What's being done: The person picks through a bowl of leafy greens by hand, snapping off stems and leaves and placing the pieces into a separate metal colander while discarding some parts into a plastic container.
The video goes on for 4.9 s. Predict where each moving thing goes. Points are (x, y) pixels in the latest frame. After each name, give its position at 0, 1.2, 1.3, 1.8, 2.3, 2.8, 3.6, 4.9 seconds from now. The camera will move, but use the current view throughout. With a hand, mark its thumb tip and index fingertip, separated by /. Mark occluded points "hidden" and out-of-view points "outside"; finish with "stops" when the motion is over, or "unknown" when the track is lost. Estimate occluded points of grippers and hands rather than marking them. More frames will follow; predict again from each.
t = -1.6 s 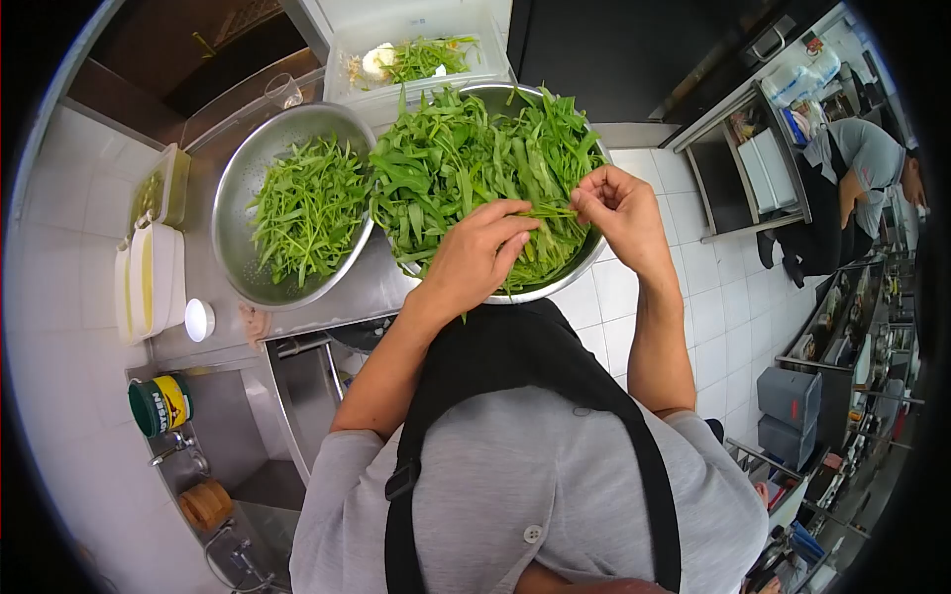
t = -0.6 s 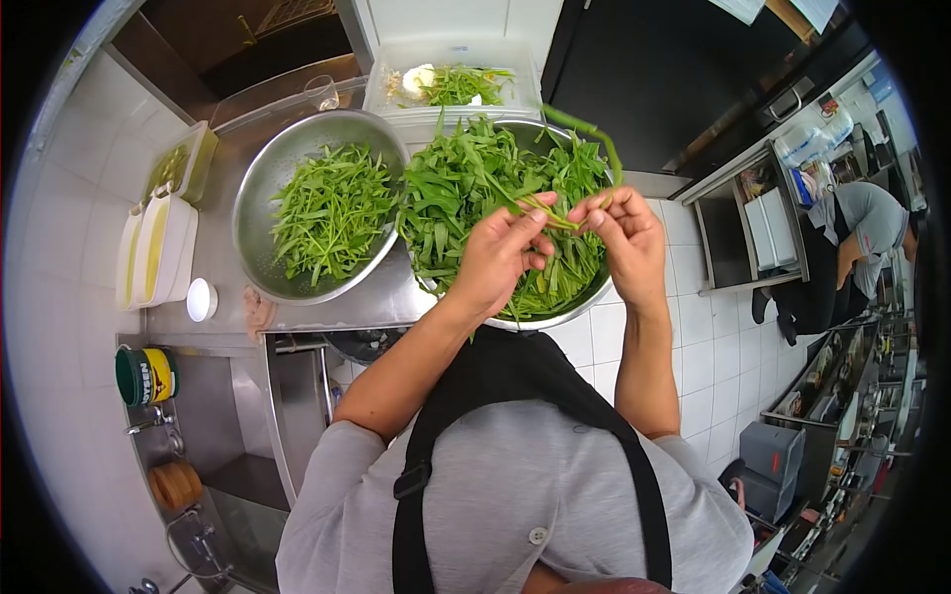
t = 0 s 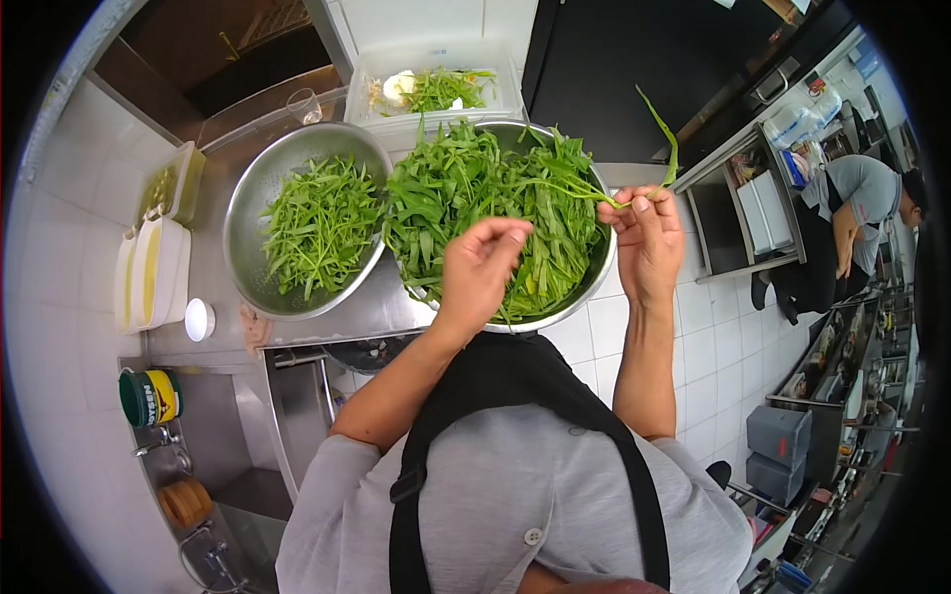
long thin leafy green sprig: (612, 199) (434, 238) (395, 243) hidden hidden hidden hidden hidden
narrow green leaf with stalk: hidden (561, 133) (540, 90) hidden hidden hidden hidden hidden
left hand: (519, 236)/(525, 218) (467, 252)/(479, 235) (428, 260)/(438, 239) (285, 233)/(279, 227) (450, 256)/(448, 230) (473, 263)/(475, 252) (485, 293)/(493, 280) (470, 209)/(480, 200)
right hand: (641, 198)/(637, 194) (562, 182)/(557, 171) (543, 138)/(537, 130) (529, 197)/(530, 189) (507, 231)/(496, 217) (526, 208)/(524, 180) (534, 265)/(541, 267) (518, 238)/(514, 230)

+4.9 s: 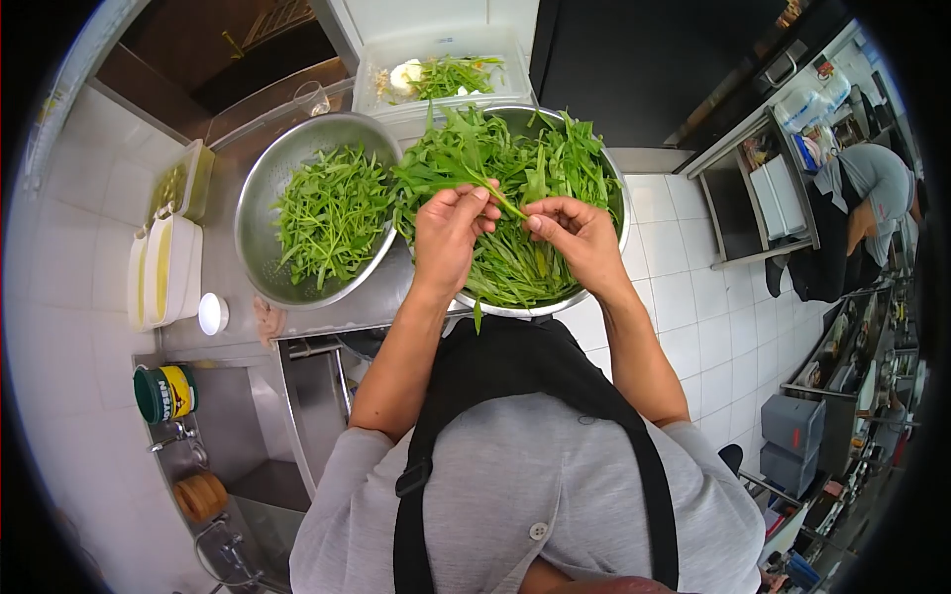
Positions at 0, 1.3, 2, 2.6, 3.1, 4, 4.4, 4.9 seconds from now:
green sprig with long pointed leaves: (478, 181) (408, 206) (418, 209) (429, 216) (491, 210) (423, 195) (318, 184) hidden
left hand: (480, 192)/(490, 182) (437, 217)/(450, 220) (451, 226)/(463, 223) (467, 233)/(475, 229) (523, 234)/(531, 231) (441, 220)/(455, 229) (337, 198)/(350, 198) (485, 256)/(491, 240)
right hand: (529, 220)/(526, 212) (532, 245)/(542, 248) (549, 221)/(554, 223) (549, 206)/(552, 209) (545, 206)/(546, 201) (507, 221)/(504, 214) (566, 190)/(562, 182) (520, 228)/(530, 231)

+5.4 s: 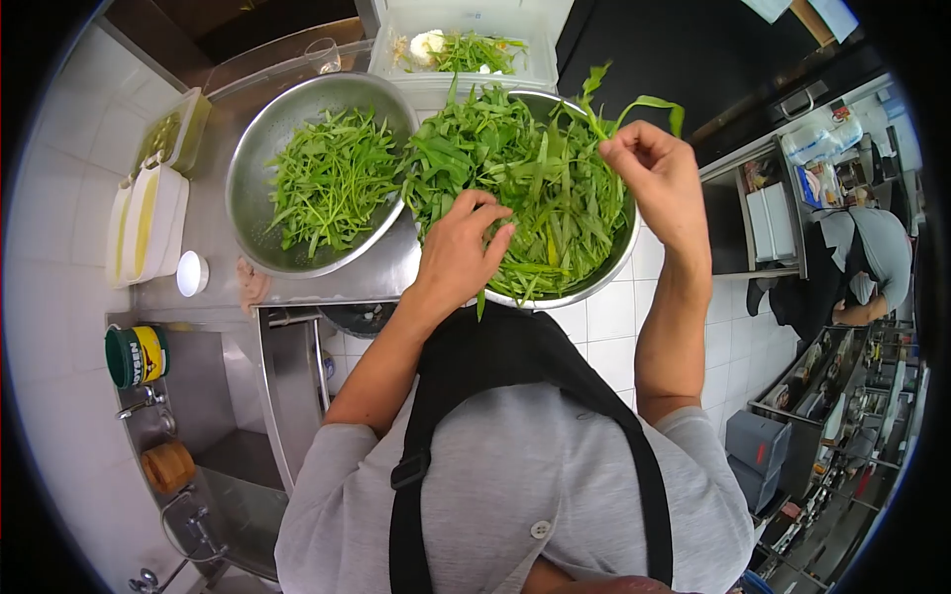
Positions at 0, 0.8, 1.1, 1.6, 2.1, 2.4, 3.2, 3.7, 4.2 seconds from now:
branching green sprig with curled leaves: (609, 125) (580, 149) (522, 114) (485, 155) (482, 161) (470, 153) (238, 144) hidden hidden
left hand: (509, 229)/(505, 215) (572, 211)/(559, 189) (536, 159)/(543, 148) (498, 166)/(516, 154) (517, 182)/(528, 174) (502, 179)/(521, 182) (258, 175)/(269, 165) (288, 203)/(284, 200) (299, 116)/(289, 123)
right hand: (603, 144)/(612, 160) (578, 162)/(582, 165) (598, 175)/(593, 165) (587, 213)/(590, 206) (550, 210)/(552, 194) (534, 224)/(538, 218) (531, 21)/(541, 1) (632, 186)/(627, 171) (584, 209)/(577, 196)

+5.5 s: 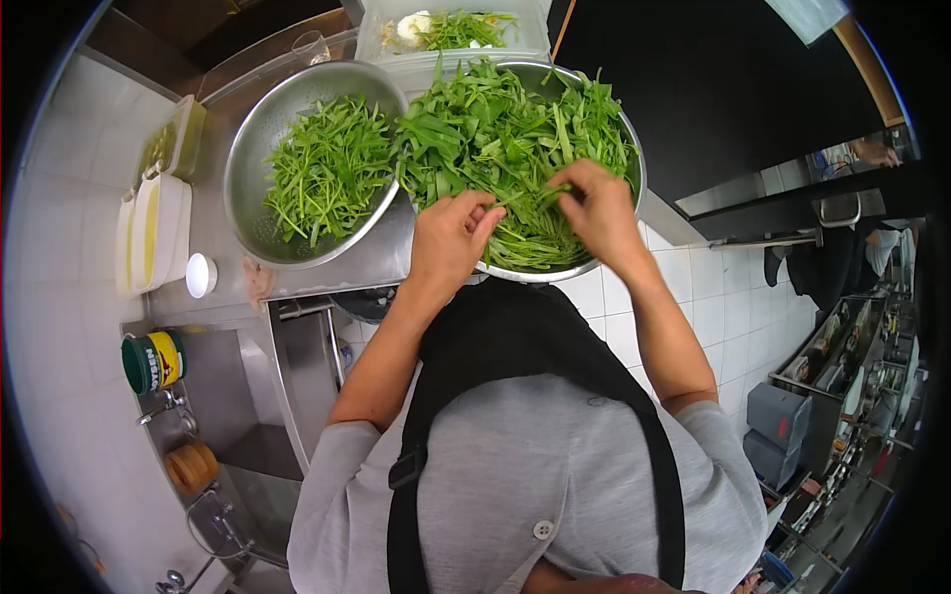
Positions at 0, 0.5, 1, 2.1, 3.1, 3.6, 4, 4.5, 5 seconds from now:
small bunch of pale green leaves: hidden (595, 122) outside hidden hidden hidden hidden hidden hidden
bunch of narrow yellow-green leaves: hidden hidden hidden (572, 183) (534, 33) (502, 85) (511, 45) hidden hidden
left hand: (501, 217)/(492, 208) (499, 212)/(497, 203) (465, 244)/(463, 234) (524, 221)/(526, 210) (491, 226)/(494, 204) (476, 131)/(486, 134) (449, 154)/(472, 162) (330, 149)/(346, 158) (518, 225)/(519, 217)
right hand: (562, 197)/(556, 183) (607, 134)/(609, 123) (512, 3)/outside (585, 197)/(591, 195) (539, 30)/(535, 25) (510, 91)/(496, 74) (510, 46)/(502, 37) outside (548, 206)/(553, 212)

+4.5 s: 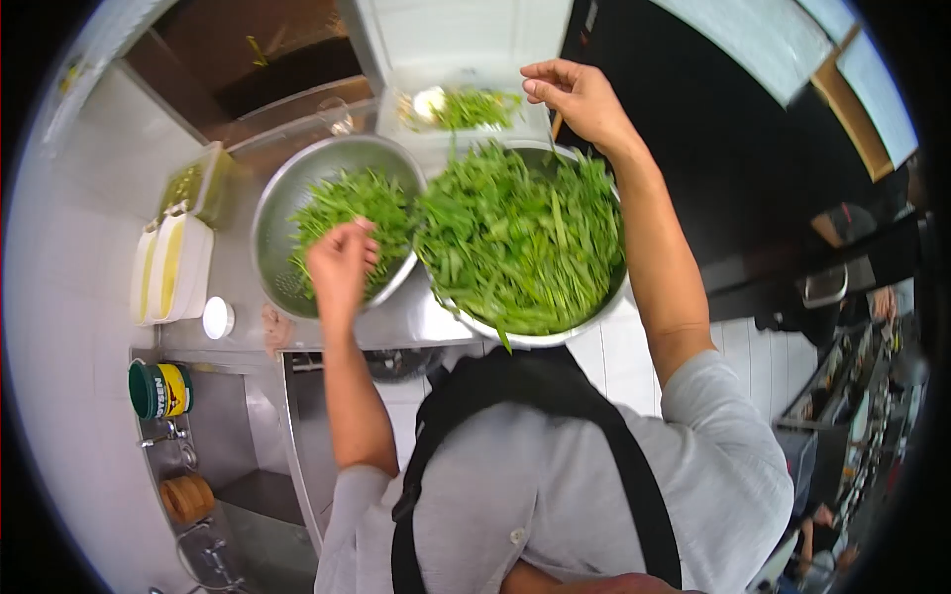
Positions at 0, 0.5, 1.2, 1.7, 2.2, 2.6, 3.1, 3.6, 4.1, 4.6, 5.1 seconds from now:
thick-stemmed green sprig: hidden hidden (561, 219) (538, 207) (545, 239) (525, 242) (511, 216) (481, 199) (505, 212) (450, 170) (425, 192)
thin yellowish leaf: hidden hidden hidden hidden hidden hidden hidden hidden (572, 276) (621, 291) hidden
left hand: (361, 221)/(373, 229) (521, 295)/(522, 288) (525, 300)/(529, 286) (531, 256)/(521, 252) (528, 252)/(521, 249) (525, 249)/(523, 244) (513, 220)/(522, 218) (496, 214)/(506, 207) (514, 236)/(520, 236) (466, 202)/(466, 207) (445, 228)/(443, 227)
right hand: (526, 84)/(526, 73) (547, 278)/(552, 283) (552, 259)/(555, 255) (532, 224)/(544, 223) (552, 235)/(555, 228) (540, 273)/(540, 246) (558, 248)/(552, 234) (550, 268)/(560, 218) (528, 260)/(527, 254) (555, 276)/(555, 268) (511, 170)/(508, 148)

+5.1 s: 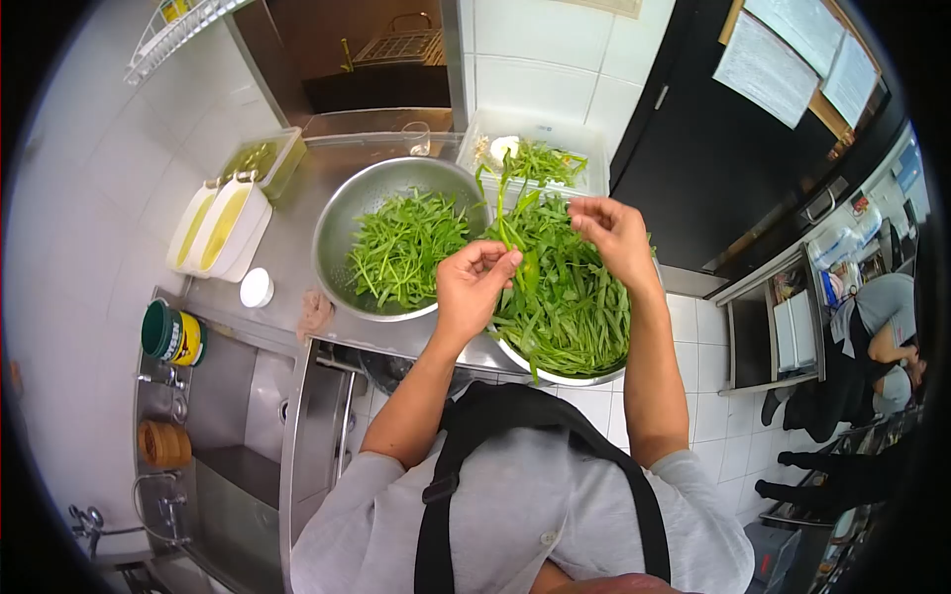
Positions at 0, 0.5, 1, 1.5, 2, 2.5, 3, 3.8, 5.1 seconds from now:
thick-stemmed green sprig: (505, 220) (516, 229) (513, 235) (516, 224) (515, 259) (510, 240) (514, 257) hidden hidden
left hand: (515, 254)/(513, 254) (523, 260)/(524, 252) (512, 253)/(507, 249) (515, 254)/(509, 248) (509, 255)/(507, 248) (509, 246)/(516, 252) (509, 261)/(518, 264) (425, 258)/(415, 242) (505, 342)/(504, 335)
right hand: (576, 220)/(576, 201) (569, 251)/(559, 244) (543, 273)/(544, 271) (534, 254)/(537, 222) (526, 267)/(527, 267) (526, 261)/(527, 264) (522, 263)/(520, 259) (609, 143)/(607, 135) (590, 137)/(604, 130)

